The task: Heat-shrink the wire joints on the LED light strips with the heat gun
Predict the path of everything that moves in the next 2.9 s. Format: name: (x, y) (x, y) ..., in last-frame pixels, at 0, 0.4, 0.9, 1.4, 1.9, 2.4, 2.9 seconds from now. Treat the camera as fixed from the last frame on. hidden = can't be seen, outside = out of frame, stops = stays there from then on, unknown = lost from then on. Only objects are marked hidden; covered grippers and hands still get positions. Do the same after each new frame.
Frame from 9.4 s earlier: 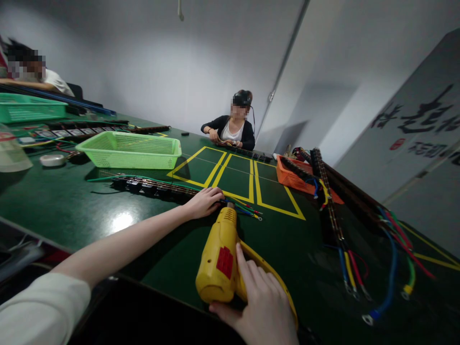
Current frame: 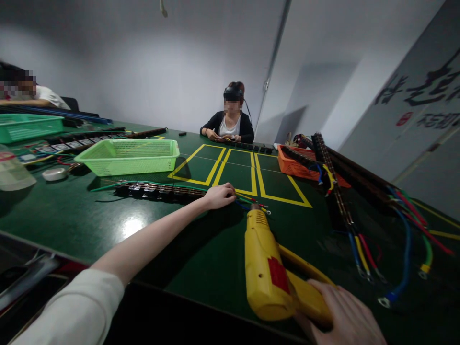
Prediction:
yellow heat gun: hidden (239, 262) (252, 257) (275, 252) (268, 249) (234, 256) (247, 259)

